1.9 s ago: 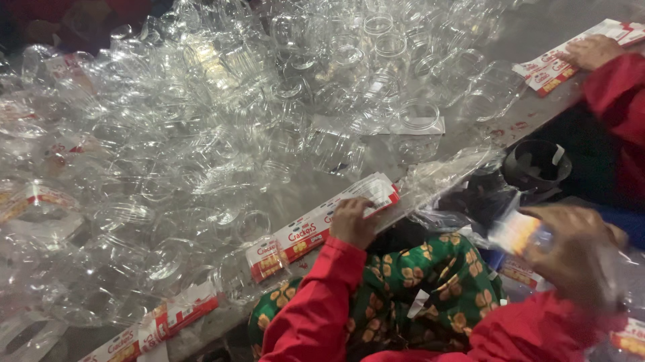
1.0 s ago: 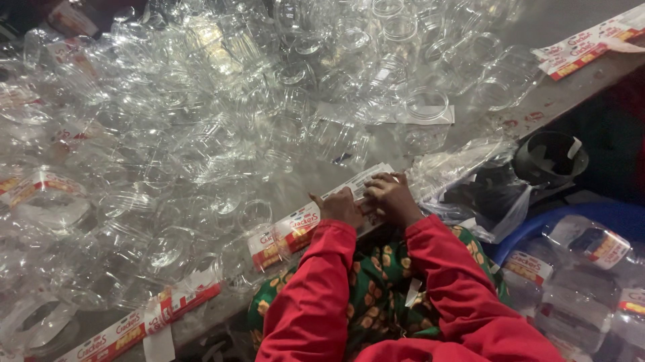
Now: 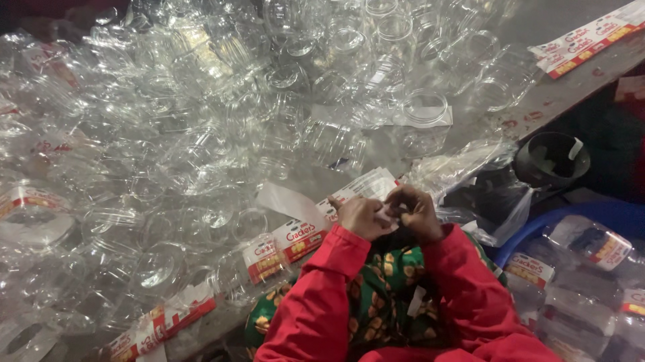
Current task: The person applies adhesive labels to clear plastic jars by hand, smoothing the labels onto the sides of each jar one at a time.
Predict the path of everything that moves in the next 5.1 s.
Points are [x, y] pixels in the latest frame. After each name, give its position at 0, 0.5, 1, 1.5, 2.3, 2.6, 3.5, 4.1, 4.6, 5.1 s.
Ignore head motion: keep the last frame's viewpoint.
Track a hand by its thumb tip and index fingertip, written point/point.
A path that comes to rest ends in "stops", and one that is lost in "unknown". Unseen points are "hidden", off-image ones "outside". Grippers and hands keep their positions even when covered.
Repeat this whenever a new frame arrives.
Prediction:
red and white Crackers label: [312, 209] [322, 225] [367, 236] [374, 234] [370, 237] [371, 234] [373, 235] [373, 229] [366, 225] [376, 254]
left hand: [385, 223]/[378, 214] [385, 215]/[385, 217] [346, 186]/[351, 172] [345, 185]/[351, 175] [344, 187]/[349, 177] [344, 188]/[350, 178] [345, 189]/[346, 178] [339, 184]/[336, 173] [285, 199]/[319, 185] [385, 237]/[382, 226]
right hand: [401, 218]/[390, 203] [385, 212]/[378, 199] [501, 202]/[499, 193] outside outside/[518, 359] [443, 271]/[472, 284] [496, 66]/outside [477, 138]/[485, 55] [394, 219]/[375, 210] [394, 228]/[396, 224]

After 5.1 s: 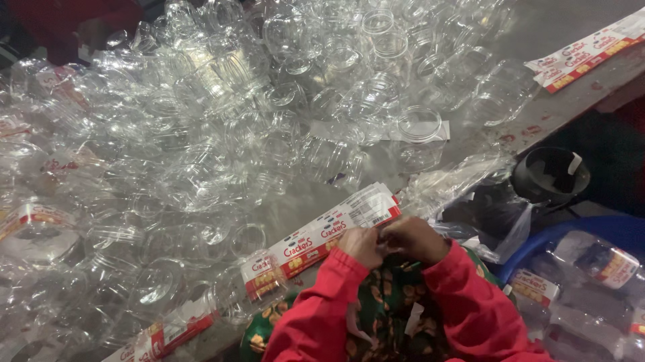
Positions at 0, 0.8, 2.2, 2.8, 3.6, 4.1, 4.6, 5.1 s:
red and white Crackers label: [371, 271] [363, 298] [385, 262] [466, 249] [357, 226] [357, 225] [377, 212] [389, 203]
clear plastic jar: [336, 161] [336, 161] [336, 161] [351, 176] [353, 224] [356, 225] [365, 206] [373, 215]
left hand: [380, 254]/[378, 242] [387, 246]/[374, 238] [347, 187]/[360, 166] [352, 208]/[333, 161] [324, 211]/[324, 214] [330, 209]/[327, 206] [345, 218]/[335, 213] [371, 241]/[352, 241]
right hand: [390, 245]/[391, 240] [383, 231]/[378, 222] [418, 232]/[421, 234] [488, 212]/[478, 195] [384, 226]/[375, 200] [373, 236]/[378, 206] [357, 234]/[360, 195] [392, 228]/[407, 220]

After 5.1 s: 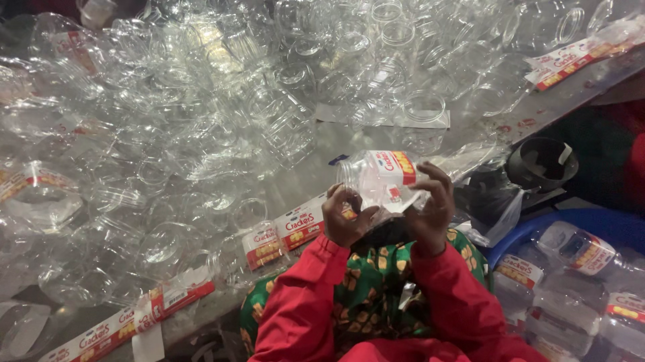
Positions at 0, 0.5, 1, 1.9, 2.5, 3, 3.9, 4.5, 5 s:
red and white Crackers label: [393, 173] [415, 192] [457, 208] [539, 239] stops
clear plastic jar: [378, 181] [401, 199] [447, 215] [530, 244] stops
red and white Crackers label: [383, 117] [383, 117] [383, 117] [473, 95] [377, 205] [373, 217] [375, 250] [359, 217] [353, 244]
left hand: [374, 208]/[356, 206] [395, 222]/[380, 217] [393, 219]/[392, 211] [392, 227]/[391, 218] [380, 217]/[369, 204] [373, 220]/[372, 214] [380, 229]/[377, 226] [345, 192]/[346, 179] [367, 225]/[374, 210]
right hand: [396, 193]/[410, 184] [422, 191]/[431, 172] [517, 244]/[527, 206] [517, 89]/[499, 97] [388, 197]/[389, 191] [378, 215]/[373, 203] [376, 229]/[370, 214] [432, 196]/[430, 183] [401, 240]/[382, 230]

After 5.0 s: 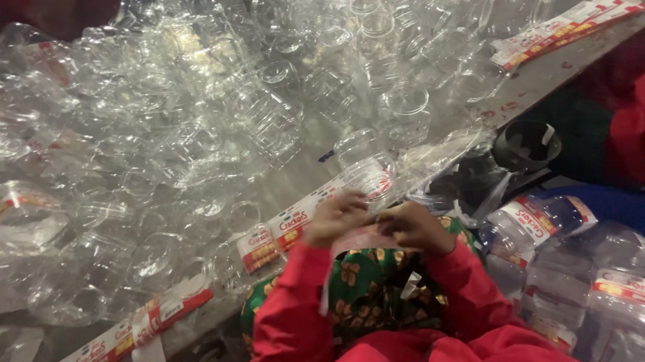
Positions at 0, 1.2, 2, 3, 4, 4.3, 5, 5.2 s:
red and white Crackers label: [353, 241] [378, 233] [376, 241] [387, 227] [445, 213] [485, 197] [452, 208] [355, 195]
clear plastic jar: [364, 163] [364, 163] [364, 163] [364, 163] [344, 183] [341, 185] [341, 186] [346, 190]
left hand: [365, 221]/[371, 206] [376, 219]/[382, 214] [378, 219]/[378, 217] [386, 218]/[382, 213] [349, 188]/[324, 157] [411, 245]/[406, 242] [378, 212]/[366, 185] [377, 221]/[365, 193]
right hand: [400, 233]/[381, 225] [377, 214]/[383, 204] [392, 228]/[377, 207] [404, 219]/[395, 191] [454, 179]/[450, 168] [486, 188]/[492, 176] [464, 210]/[446, 208] [371, 188]/[370, 183]

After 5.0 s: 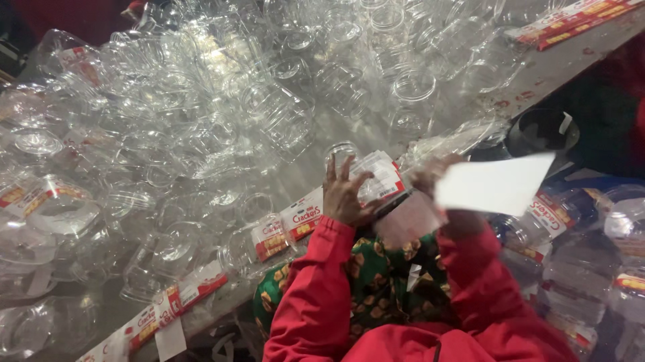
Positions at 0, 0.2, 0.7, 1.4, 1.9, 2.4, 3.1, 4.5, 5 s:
red and white Crackers label: [453, 193] [362, 184] [349, 176] [370, 165] [380, 154] [405, 171] [593, 213] [586, 245] [586, 245]
clear plastic jar: [348, 176] [353, 180] [351, 180] [370, 177] [370, 161] [392, 179] [621, 222] [575, 256] [575, 256]
red and white Crackers label: hidden hidden hidden hidden hidden hidden [326, 205] [325, 187] [322, 197]
left hand: [384, 201]/[372, 175] [382, 210]/[371, 182] [326, 174]/[326, 174] [337, 174]/[340, 164] [363, 189]/[347, 187] [387, 205]/[375, 203] [375, 204]/[355, 173] [379, 184]/[361, 160] [385, 208]/[374, 204]
right hand: [466, 195]/[448, 193] [377, 178]/[376, 174] [371, 173]/[367, 158] [383, 181]/[364, 171] [385, 197]/[414, 148] [412, 180]/[425, 168] [542, 233]/[568, 192] [394, 185]/[396, 179] [380, 194]/[381, 188]

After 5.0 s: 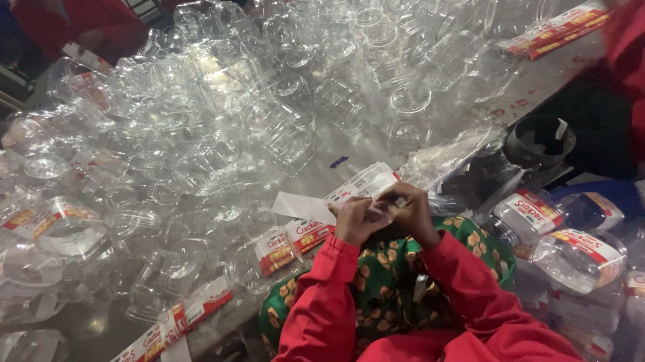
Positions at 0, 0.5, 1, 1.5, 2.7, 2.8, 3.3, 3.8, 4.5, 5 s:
red and white Crackers label: [322, 209] [323, 237] [380, 221] [368, 213] [374, 258] [383, 239] [381, 221] [380, 243] [381, 224] [435, 223]
left hand: [386, 218]/[375, 215] [376, 218]/[381, 207] [380, 214]/[378, 199] [362, 198]/[363, 185] [378, 227]/[372, 224] [372, 225]/[368, 221] [386, 221]/[379, 215] [379, 217]/[383, 217] [372, 215]/[368, 212] [314, 143]/[317, 115]
right hand: [381, 204]/[380, 198] [383, 208]/[382, 197] [400, 201]/[397, 186] [453, 188]/[450, 179] [398, 228]/[385, 217] [397, 218]/[390, 201] [395, 209]/[386, 194] [383, 219]/[384, 202] [433, 185]/[420, 182] [457, 189]/[451, 183]

